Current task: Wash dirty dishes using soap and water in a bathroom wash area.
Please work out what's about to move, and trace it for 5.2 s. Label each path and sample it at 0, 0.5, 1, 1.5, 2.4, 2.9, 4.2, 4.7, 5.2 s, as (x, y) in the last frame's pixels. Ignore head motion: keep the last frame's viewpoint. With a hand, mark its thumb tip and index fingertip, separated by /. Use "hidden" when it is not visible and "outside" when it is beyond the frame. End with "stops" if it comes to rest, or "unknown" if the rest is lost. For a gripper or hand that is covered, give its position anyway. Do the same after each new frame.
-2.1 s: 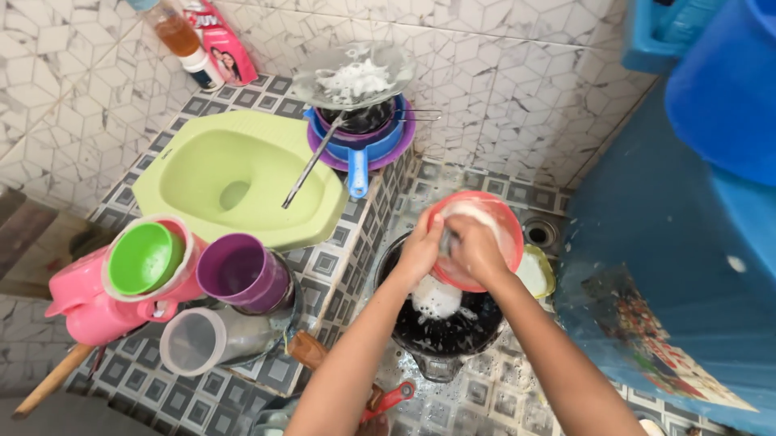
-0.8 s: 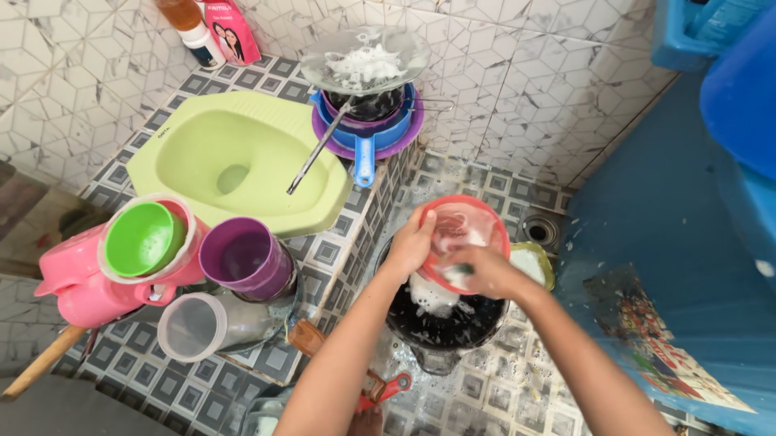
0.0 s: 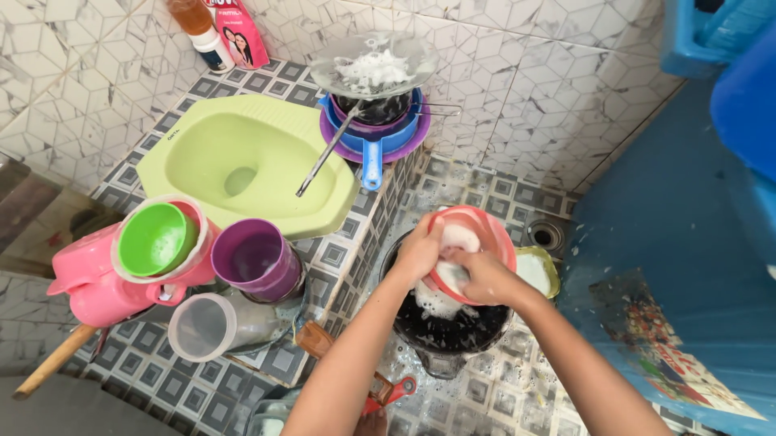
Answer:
red plastic bowl: (470, 252) (478, 253) (462, 257) (470, 267) (456, 221) (472, 207) (493, 233) (465, 206) (361, 46)
green and yellow sponge: (452, 264) (458, 246) (464, 255) (476, 246) (504, 224) (481, 233) (479, 211) (449, 229) (387, 46)
left hand: (441, 217)/(442, 211) (446, 221)/(447, 213) (445, 220)/(447, 214) (456, 228)/(451, 230) (429, 194)/(442, 202) (423, 189)/(448, 186) (459, 207)/(462, 195) (428, 185)/(427, 186) (322, 55)/(322, 61)
right hand: (466, 280)/(447, 259) (462, 257)/(460, 229) (467, 264)/(474, 244) (465, 232)/(482, 254) (495, 233)/(490, 211) (443, 257)/(444, 236) (470, 228)/(471, 218) (456, 234)/(457, 229) (399, 37)/(414, 19)

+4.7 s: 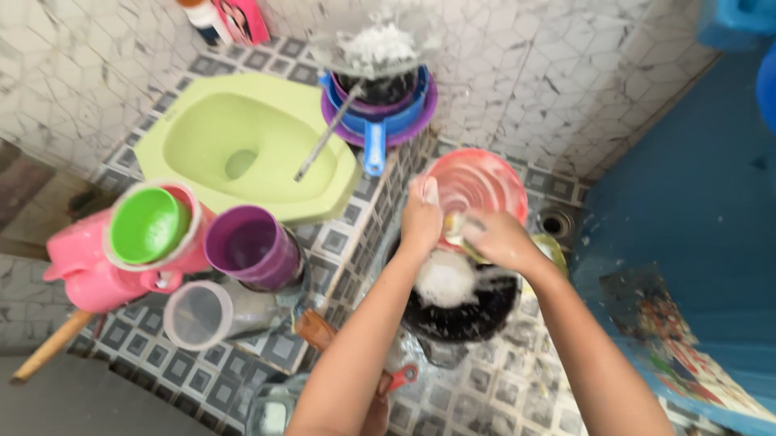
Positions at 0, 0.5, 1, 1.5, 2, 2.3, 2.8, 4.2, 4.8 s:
red plastic bowl: (474, 200) (370, 29) (376, 42) (376, 34) stops
green and yellow sponge: (460, 229) (394, 29) (388, 39) (558, 212) (541, 235) stops
yellow soap container: (549, 254) (549, 254) (549, 254) (549, 254) (535, 255) (547, 213) (557, 278) outside outside
left hand: (436, 178)/(434, 179) (323, 38)/(324, 44) (353, 41)/(357, 56) (554, 229)/(540, 227) (517, 307)/(515, 299) (526, 288)/(519, 273) (526, 255)/(512, 229) outside/(638, 430) outside
right hand: (465, 230)/(465, 224) (407, 18)/outside (409, 37)/(421, 24) (550, 229)/(566, 210) (541, 277)/(533, 282) (555, 234)/(563, 239) (573, 266)/(574, 278) outside outside

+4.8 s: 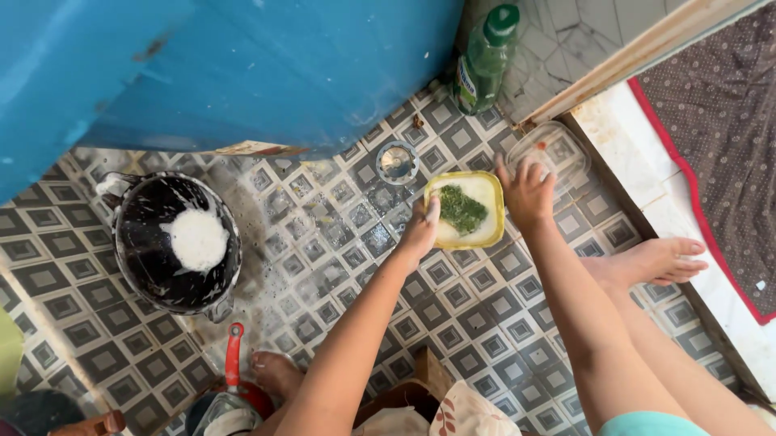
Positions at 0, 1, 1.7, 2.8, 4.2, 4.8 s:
yellow soap container: (464, 210) (384, 206) (394, 222) (394, 235) (544, 212) (544, 212)
clear plastic lid: (549, 155) (456, 187) (376, 241) (383, 254) (533, 233) (533, 233)
left hand: (435, 196)/(432, 198) (353, 199)/(359, 196) (343, 211)/(357, 182) (370, 172)/(384, 170) (382, 180)/(388, 170) (10, 207)/(28, 180)
right hand: (517, 186)/(505, 152) (501, 171)/(506, 151) (424, 182)/(422, 160) (425, 172)/(407, 174) (401, 189)/(393, 170) outside

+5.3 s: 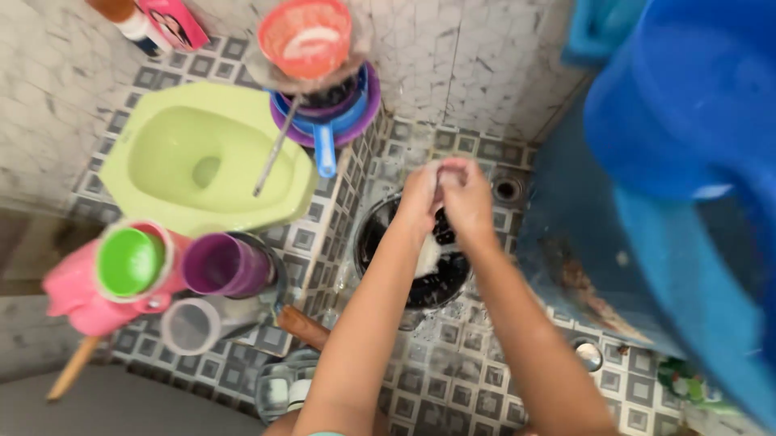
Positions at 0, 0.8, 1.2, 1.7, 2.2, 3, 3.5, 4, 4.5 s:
blue water dipper: (681, 103) (661, 105) (574, 132) (415, 176) (232, 263) outside outside outside (347, 373)
left hand: (438, 163)/(450, 164) outside (659, 197)/(651, 260) (424, 279)/(451, 294) (319, 303)/(353, 279) (323, 420)/(362, 349) (340, 414)/(404, 355) (347, 393)/(407, 340) (315, 412)/(363, 329)
right hand: (446, 177)/(445, 164) outside (693, 160)/(635, 216) (446, 223)/(453, 284) (103, 349)/(161, 322) outside outside outside (393, 354)/(368, 353)

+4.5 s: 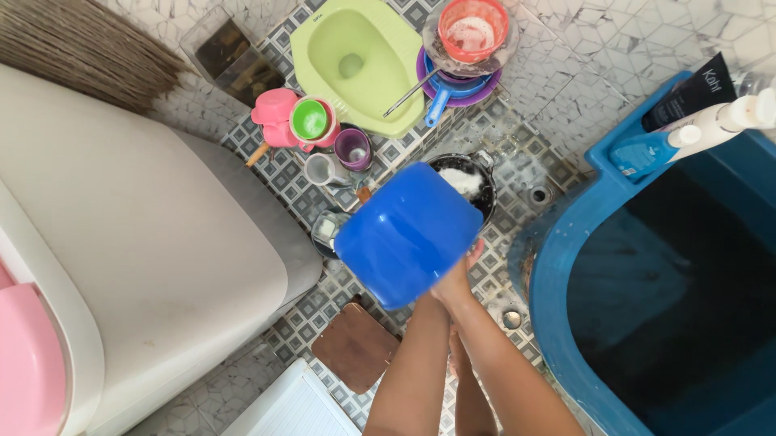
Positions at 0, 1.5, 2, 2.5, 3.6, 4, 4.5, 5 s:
blue water dipper: (407, 235) (710, 274) (725, 270) (536, 278) (381, 249) (389, 234) (385, 212) (766, 252)
left hand: (410, 236)/(440, 220) (607, 296)/(600, 266) (630, 271)/(623, 263) (465, 252)/(468, 245) (345, 267)/(369, 260) (399, 253)/(404, 247) (442, 238)/(455, 237) (636, 280)/(640, 264)
right hand: (449, 231)/(440, 227) (677, 316)/(696, 312) (703, 303)/(682, 317) (564, 310)/(547, 333) (412, 246)/(426, 276) (426, 235)/(428, 260) (435, 231)/(428, 271) (723, 289)/(718, 281)

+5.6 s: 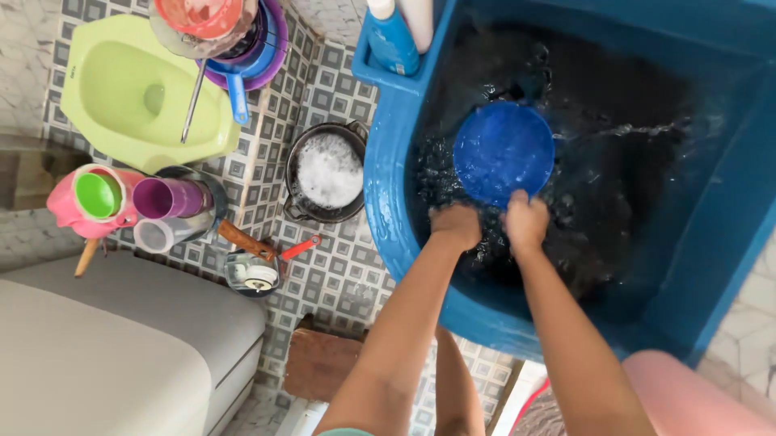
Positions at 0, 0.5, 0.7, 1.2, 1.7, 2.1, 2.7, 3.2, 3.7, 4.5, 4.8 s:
blue water dipper: (504, 155) (500, 195) (491, 286) (442, 362) (425, 363) (406, 384) (380, 407) (444, 411) (457, 359) (474, 365) (500, 338)
left hand: (474, 225)/(468, 216) (486, 272)/(490, 264) (461, 334)/(456, 335) (456, 368)/(458, 371) (453, 363)/(459, 355) (442, 389)/(441, 371) (426, 404)/(434, 387) (468, 391)/(470, 376) (480, 366)/(481, 361) (483, 379)/(489, 363) (499, 369)/(504, 357)
right hand: (521, 190)/(515, 208) (530, 245)/(522, 267) (530, 330)/(526, 339) (464, 396)/(474, 411) (459, 395)/(464, 399) (443, 410)/(457, 412) (424, 421)/(441, 435) (482, 387)/(509, 414) (478, 356)/(488, 373) (503, 369)/(505, 379) (517, 329)/(522, 342)

